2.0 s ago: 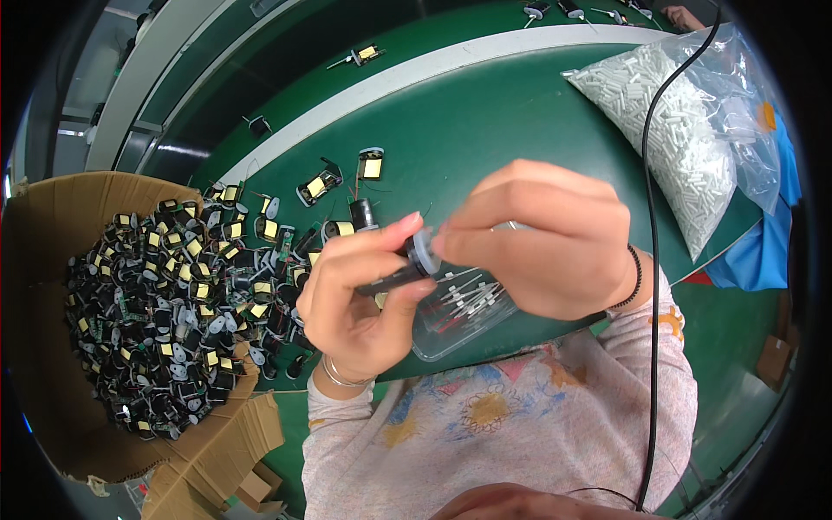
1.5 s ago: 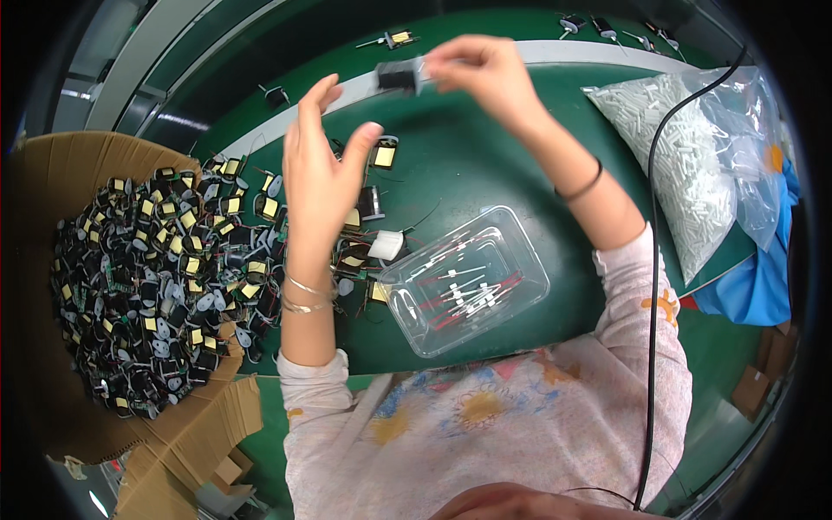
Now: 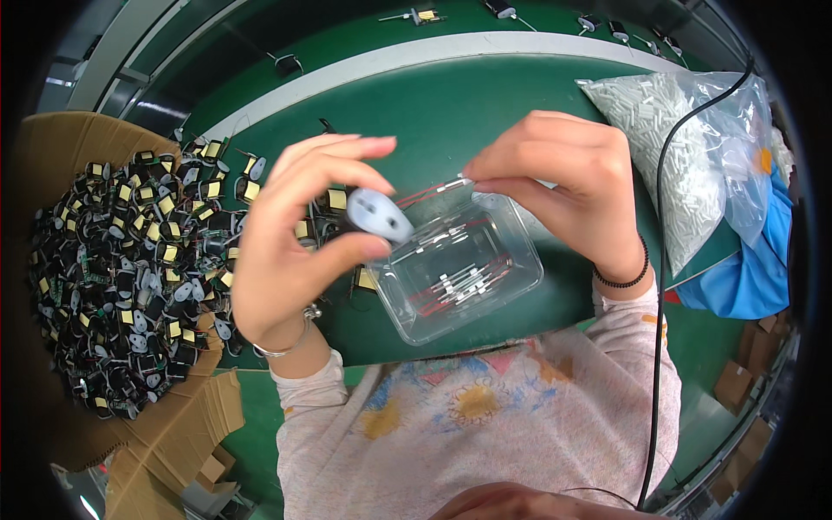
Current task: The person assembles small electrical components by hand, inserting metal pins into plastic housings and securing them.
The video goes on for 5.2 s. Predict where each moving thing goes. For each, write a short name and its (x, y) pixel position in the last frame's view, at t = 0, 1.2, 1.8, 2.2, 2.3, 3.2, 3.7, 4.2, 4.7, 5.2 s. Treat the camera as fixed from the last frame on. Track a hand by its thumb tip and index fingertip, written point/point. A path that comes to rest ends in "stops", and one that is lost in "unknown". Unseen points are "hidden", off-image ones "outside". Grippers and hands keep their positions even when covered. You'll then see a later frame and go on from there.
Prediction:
black housing with grey cap: (374, 216) (453, 209) (473, 209) (466, 200) (465, 199) (494, 199) (534, 226) (495, 208) (392, 39) (416, 28)
black housing with grey cap: (329, 138) (329, 138) (329, 138) (329, 138) (329, 138) (329, 138) (329, 138) (329, 138) (350, 146) (365, 152)
metal pin with red wires: (450, 186) (570, 246) (570, 259) (537, 289) (533, 292) (519, 280) (481, 236) (467, 219) (436, 36) hidden
left hand: (386, 252)/(375, 191) (452, 215)/(426, 185) (453, 212)/(427, 185) (439, 206)/(418, 182) (436, 206)/(418, 183) (435, 209)/(425, 186) (457, 261)/(410, 232) (447, 227)/(420, 215) (341, 119)/(314, 91) (330, 147)/(326, 125)
right hand: (488, 187)/(486, 173) (529, 239)/(550, 201) (525, 251)/(545, 211) (506, 264)/(525, 243) (503, 262)/(520, 245) (492, 252)/(499, 229) (521, 237)/(511, 222) (501, 225)/(484, 203) (434, 35)/(429, 33) (449, 54)/(447, 33)

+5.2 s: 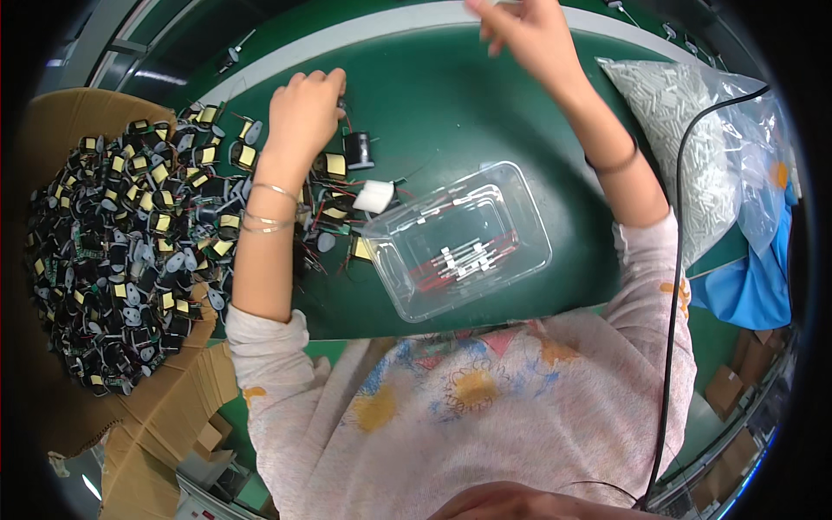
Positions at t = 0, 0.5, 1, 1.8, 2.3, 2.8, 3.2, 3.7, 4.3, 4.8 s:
black housing with grey cap: (373, 113) (385, 120) (390, 126) (408, 154) (469, 184) (471, 208) (449, 152) (467, 169) (466, 161) (458, 169)
metal pin with red wires: hidden hidden hidden (574, 55) (544, 67) (592, 116) (719, 189) (700, 176) (673, 228) (730, 223)
clear plastic tray: (459, 242) (451, 223) (454, 223) (466, 223) stops
left hand: (336, 109)/(333, 86) (377, 97)/(358, 94) (433, 153)/(433, 145) (435, 199)/(436, 135) (486, 241)/(483, 172) (484, 268)/(480, 188) (477, 187)/(463, 122) (480, 184)/(442, 141) (467, 172)/(427, 140) (465, 189)/(417, 142)
right hand: (469, 19)/outside (465, 212)/(459, 202) (488, 204)/(483, 194) (563, 64)/(534, 54) (500, 127)/(489, 109) (518, 149)/(514, 125) (577, 187)/(631, 153) (568, 190)/(609, 159) (527, 228)/(567, 216) (509, 258)/(561, 243)

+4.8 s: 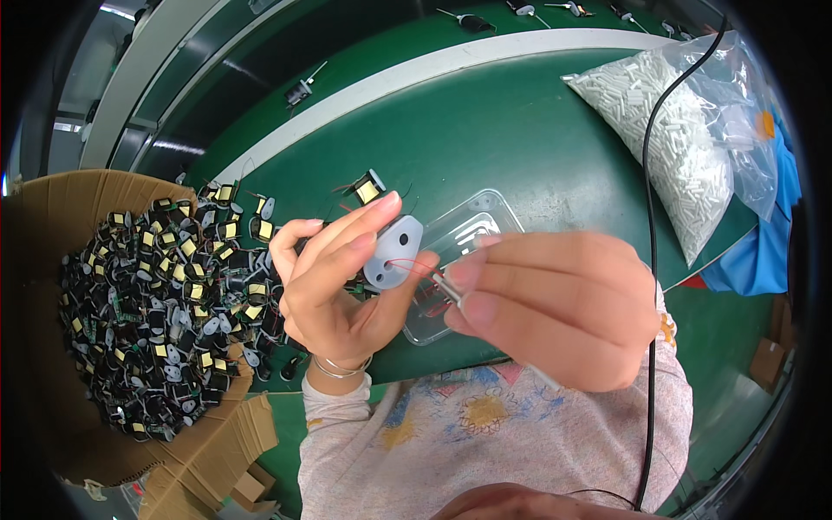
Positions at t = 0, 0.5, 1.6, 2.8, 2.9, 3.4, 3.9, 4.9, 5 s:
black housing with grey cap: (391, 252) (393, 255) (397, 252) (332, 80) stops
black housing with grey cap: (368, 188) (368, 188) (368, 188) (365, 166) (372, 170) (385, 234) (399, 233) (393, 241) (393, 241)
metal pin with red wires: (462, 299) (461, 322) hidden (347, 63) stops
metal pin with red wires: hidden hidden hidden hidden hidden (433, 262) (526, 296) (474, 307) (472, 307)
left hand: (431, 249)/(365, 233) (424, 247)/(358, 234) (426, 257)/(393, 246) (381, 177)/(368, 163) (392, 187)/(373, 175) (407, 244)/(371, 200) (421, 235)/(379, 203) (418, 239)/(372, 216) (417, 239)/(372, 216)
right hand: (459, 307)/(478, 294) (457, 323)/(470, 319) (467, 235)/(440, 235) (479, 257)/(469, 252) (478, 257)/(470, 252) (463, 260)/(450, 246) (502, 290)/(539, 280) (486, 289)/(501, 289) (484, 289)/(498, 290)

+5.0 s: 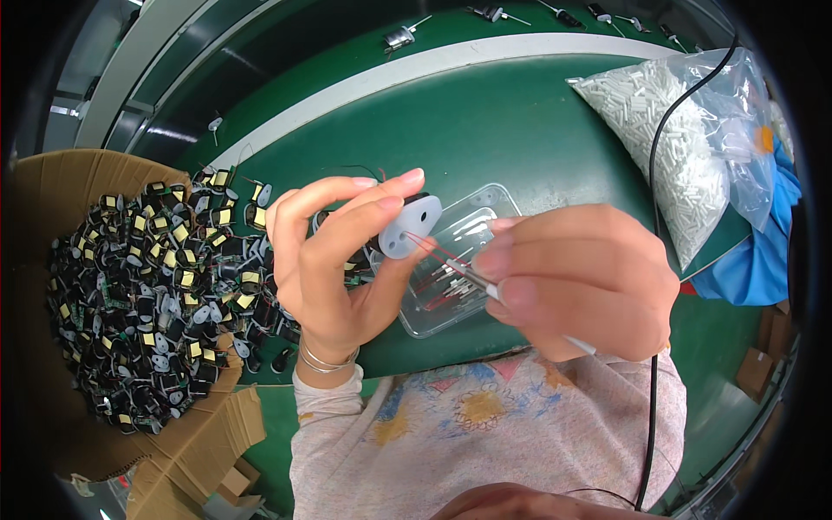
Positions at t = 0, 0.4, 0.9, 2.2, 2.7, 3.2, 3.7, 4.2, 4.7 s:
black housing with grey cap: (407, 226) (406, 231) (414, 249) (414, 29) stops
black housing with grey cap: hidden hidden hidden (365, 212) (362, 170) (359, 156) (316, 251) (428, 250) (434, 239)
metal pin with red wires: (497, 291) (482, 283) (448, 247) hidden hidden hidden (457, 31) stops
metal pin with red wires: hidden hidden hidden hidden hidden (442, 266) (460, 173) (542, 134) (553, 240)
left hand: (428, 226)/(388, 199) (426, 230)/(388, 204) (449, 263)/(394, 203) (351, 222)/(355, 194) (358, 193)/(352, 154) (364, 178)/(338, 126) (342, 297)/(338, 214) (445, 294)/(448, 233) (455, 239)/(403, 204)
right hand: (498, 278)/(519, 277) (486, 275)/(498, 275) (486, 247)/(480, 232) (440, 24)/(438, 17) (465, 262)/(452, 254) (460, 261)/(457, 251) (467, 193)/(460, 164) (542, 151)/(541, 119) (527, 243)/(569, 216)

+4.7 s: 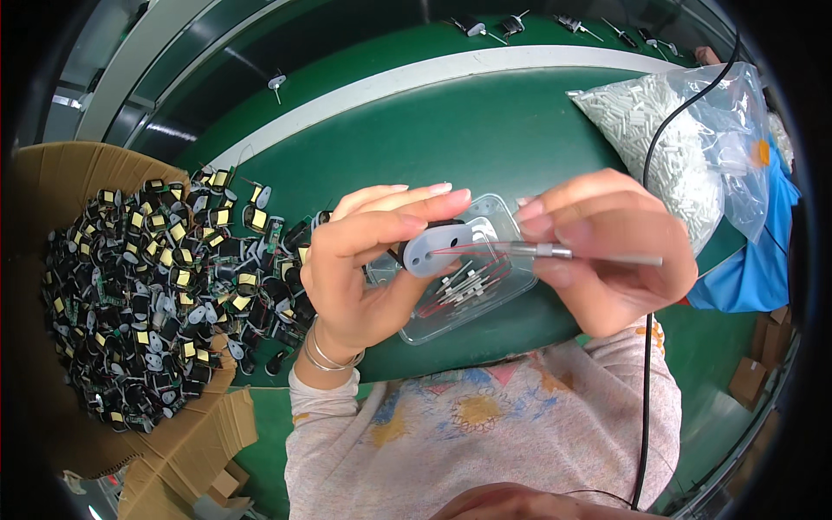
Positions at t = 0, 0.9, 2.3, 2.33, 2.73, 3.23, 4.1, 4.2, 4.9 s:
black housing with grey cap: (435, 247) (477, 238) (539, 243) (532, 241) (528, 260) (433, 17) (460, 27) stops
black housing with grey cap: hidden hidden hidden hidden hidden hidden (325, 228) (325, 228) (384, 213)
metal pin with red wires: (551, 251) (521, 297) (489, 246) (487, 246) (522, 236) (507, 116) (481, 25) stops
left hand: (455, 247)/(407, 213) (435, 243)/(398, 230) (450, 279)/(398, 234) (449, 277)/(396, 236) (442, 269)/(400, 252) (367, 228)/(370, 194) unknown
right hand: (525, 254)/(567, 229) (505, 299)/(532, 288) (500, 262)/(485, 241) (501, 264)/(482, 244) (477, 245)/(461, 242) (466, 23)/(458, 20) (473, 293)/(448, 275) (477, 291)/(461, 275) (444, 173)/(412, 184)

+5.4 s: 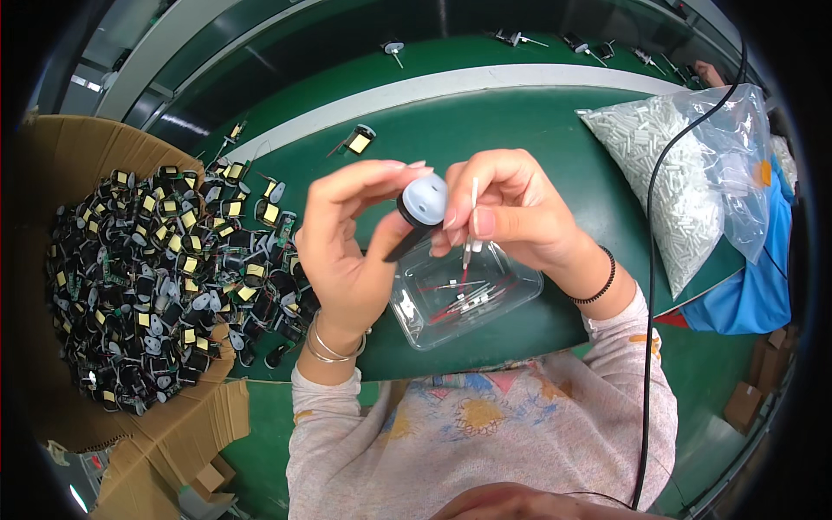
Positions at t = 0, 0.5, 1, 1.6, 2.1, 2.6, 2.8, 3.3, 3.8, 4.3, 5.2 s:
black housing with grey cap: (419, 208) (408, 205) (447, 248) (442, 244) (442, 248) (438, 247) (437, 248) (431, 249) (428, 254) (426, 250) (433, 239)
metal pin with red wires: (472, 231) (506, 181) (512, 178) (550, 246) (546, 263) (516, 289) (515, 289) (504, 298) (503, 295) (493, 289) (465, 238)
left hand: (400, 204)/(401, 170) (416, 226)/(414, 188) (455, 274)/(465, 227) (470, 270)/(434, 210) (471, 270)/(438, 213) (468, 262)/(435, 214) (468, 268)/(435, 215) (470, 272)/(430, 216) (465, 278)/(427, 222) (464, 276)/(422, 216) (453, 262)/(408, 231)
right hand: (477, 224)/(456, 216) (511, 171)/(503, 149) (509, 190)/(505, 163) (534, 256)/(560, 219) (535, 272)/(554, 237) (518, 300)/(531, 280) (522, 301)/(534, 279) (523, 304)/(522, 299) (530, 298)/(525, 293) (518, 301)/(514, 295) (499, 243)/(488, 231)

